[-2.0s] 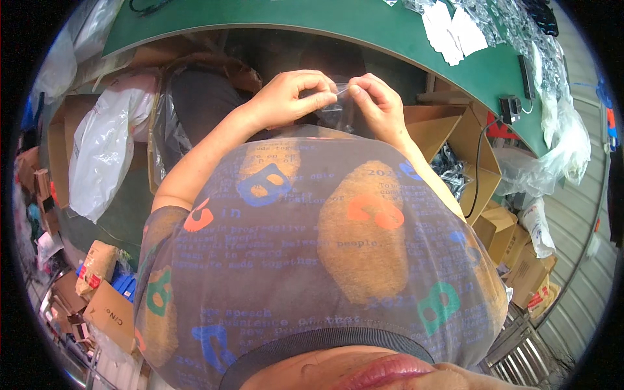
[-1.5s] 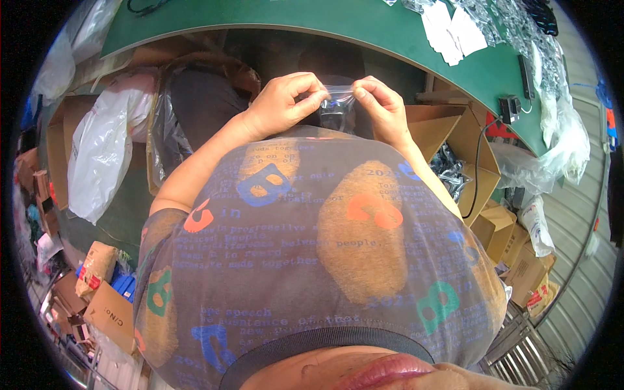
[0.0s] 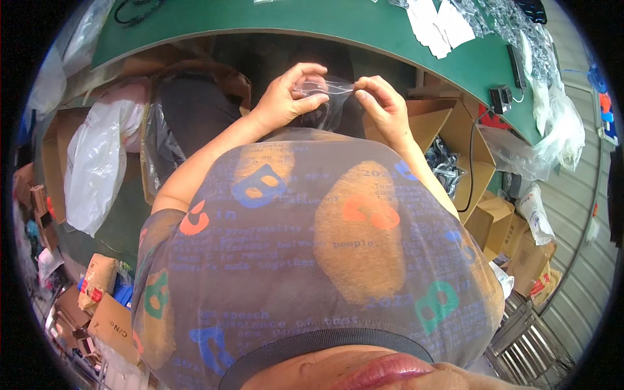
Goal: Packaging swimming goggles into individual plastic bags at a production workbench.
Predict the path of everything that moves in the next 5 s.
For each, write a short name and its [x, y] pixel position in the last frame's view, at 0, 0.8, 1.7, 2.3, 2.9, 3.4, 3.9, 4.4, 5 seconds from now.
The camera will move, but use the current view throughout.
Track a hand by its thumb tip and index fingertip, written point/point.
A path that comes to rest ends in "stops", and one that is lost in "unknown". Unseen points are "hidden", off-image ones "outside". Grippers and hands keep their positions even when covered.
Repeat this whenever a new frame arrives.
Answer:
left hand: [322, 99]/[325, 75] [322, 95]/[315, 59] unknown
right hand: [357, 95]/[357, 89] [350, 94]/[346, 93] [344, 96]/[345, 93] [339, 96]/[341, 92] [338, 96]/[338, 88] [335, 93]/[334, 85] [333, 93]/[331, 85] [327, 92]/[329, 86] [334, 68]/[335, 62]

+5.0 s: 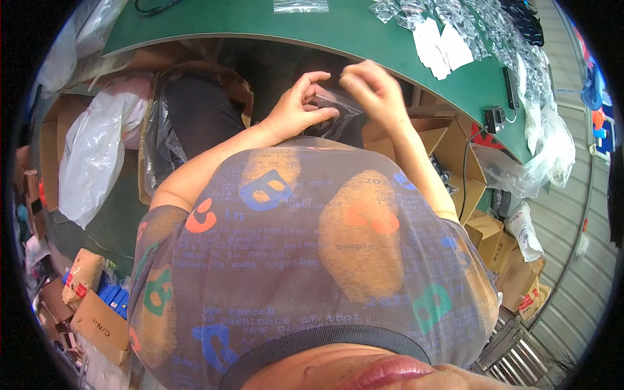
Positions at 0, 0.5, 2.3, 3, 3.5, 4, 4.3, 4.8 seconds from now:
black swimming goggles with mirrored lenses: hidden hidden hidden hidden hidden outside outside [313, 6]
left hand: [333, 113]/[330, 79] [329, 111]/[328, 80] outside unknown
right hand: [345, 82]/[345, 77] [345, 105]/[344, 98] [509, 169]/[511, 157] [538, 235]/[539, 227] [453, 195]/[452, 197] [436, 184]/[429, 182] [404, 198]/[412, 199] [468, 196]/[469, 202]

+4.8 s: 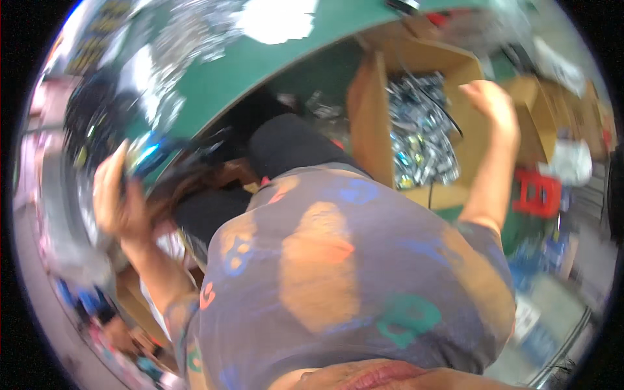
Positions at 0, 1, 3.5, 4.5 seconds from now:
black swimming goggles with mirrored lenses: [144, 156] [185, 193] hidden hidden
left hand: [125, 173]/[122, 143] [179, 185]/[191, 175] unknown
right hand: [462, 91]/[469, 94] [189, 60]/[186, 53] [200, 61]/[196, 53] [174, 66]/[182, 57]

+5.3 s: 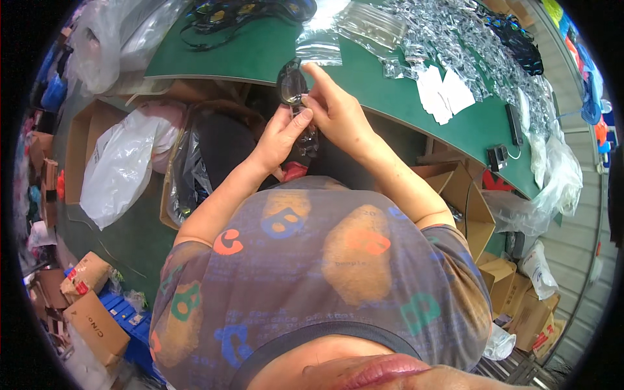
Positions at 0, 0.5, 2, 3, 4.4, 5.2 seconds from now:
black swimming goggles with mirrored lenses: [296, 107] [277, 108] [301, 137] [288, 113] [275, 87] [305, 126]
clear plastic lens protector: [300, 122] [292, 121] [306, 120] [289, 124] [277, 103] [305, 128]
left hand: [309, 112]/[312, 98] [278, 113]/[281, 104] [308, 146]/[309, 142] [291, 101]/[305, 105] [277, 83]/[276, 81] [309, 119]/[315, 126]
right hand: [309, 102]/[308, 68] [325, 105]/[316, 102] [310, 125]/[318, 123] [313, 92]/[291, 95] [316, 159]/[301, 169] [334, 132]/[334, 122]

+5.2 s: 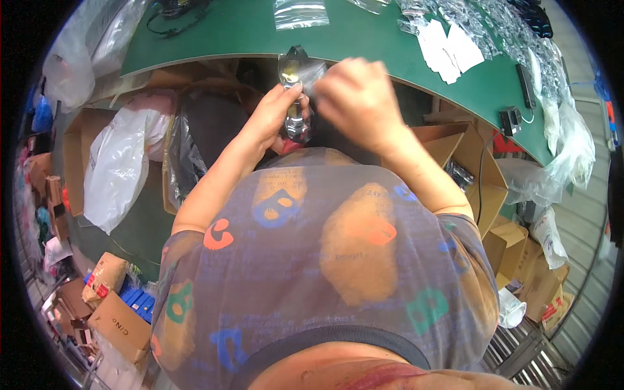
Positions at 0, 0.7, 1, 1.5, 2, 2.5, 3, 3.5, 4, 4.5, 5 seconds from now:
black swimming goggles with mirrored lenses: [294, 95] [304, 99] [308, 103] [311, 102] [312, 103] [314, 99] [309, 94] [297, 90] [272, 82] [307, 92] [304, 93]
clear plastic lens protector: [294, 97] [305, 94] [309, 97] [311, 98] [312, 100] hidden hidden hidden hidden hidden hidden
white paper insert: hidden hidden [466, 59] [467, 58] [465, 59] [320, 79] [310, 84] [296, 88] [273, 78] [309, 95] [304, 94]
left hand: [298, 87]/[306, 93] [305, 102]/[316, 101] [313, 113]/[320, 106] [317, 108]/[322, 106] [319, 109]/[325, 108] [307, 89]/[329, 96] [303, 91]/[318, 91] [291, 85]/[303, 87] [269, 76]/[288, 69] [306, 88]/[316, 84] [308, 101]/[313, 87]
right hand: [326, 99]/[324, 88] [357, 104]/[342, 91] [459, 63]/[469, 64] [461, 66]/[469, 72] [466, 55]/[468, 56] [320, 119]/[321, 109] [308, 132]/[316, 119] [312, 121]/[315, 113] [345, 97]/[329, 99] [305, 44]/[328, 40] [310, 43]/[320, 50]

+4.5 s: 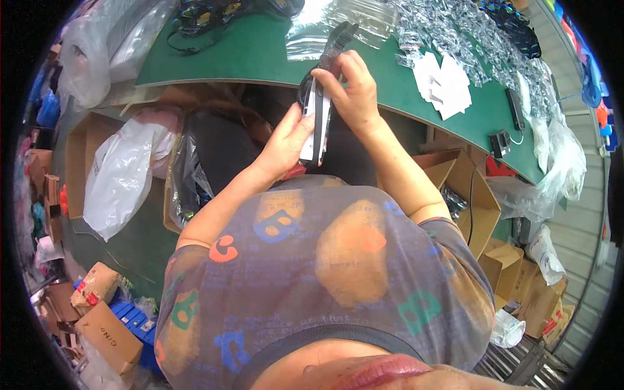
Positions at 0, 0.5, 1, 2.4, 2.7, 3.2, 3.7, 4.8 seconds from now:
black swimming goggles with mirrored lenses: [313, 119] [310, 120] [299, 132] [285, 158] [297, 136] [344, 116] [360, 119] [329, 121]
white paper insert: [314, 122] [310, 121] [300, 132] [270, 152] hidden hidden hidden hidden
clear zip bag: hidden hidden hidden hidden [316, 35] [316, 35] [316, 101] [324, 116]
left hand: [312, 116]/[320, 112] [314, 127]/[318, 115] [302, 139]/[310, 126] [290, 127]/[310, 159] [304, 151]/[308, 114] [321, 85]/[310, 45] [292, 119]/[300, 112] [313, 149]/[313, 143]
right hand: [313, 75]/[333, 71] [316, 74]/[324, 80] [322, 67]/[304, 69] [311, 152]/[299, 135] [315, 160]/[308, 138] [337, 127]/[333, 122] [352, 129]/[346, 123] [320, 144]/[320, 126]

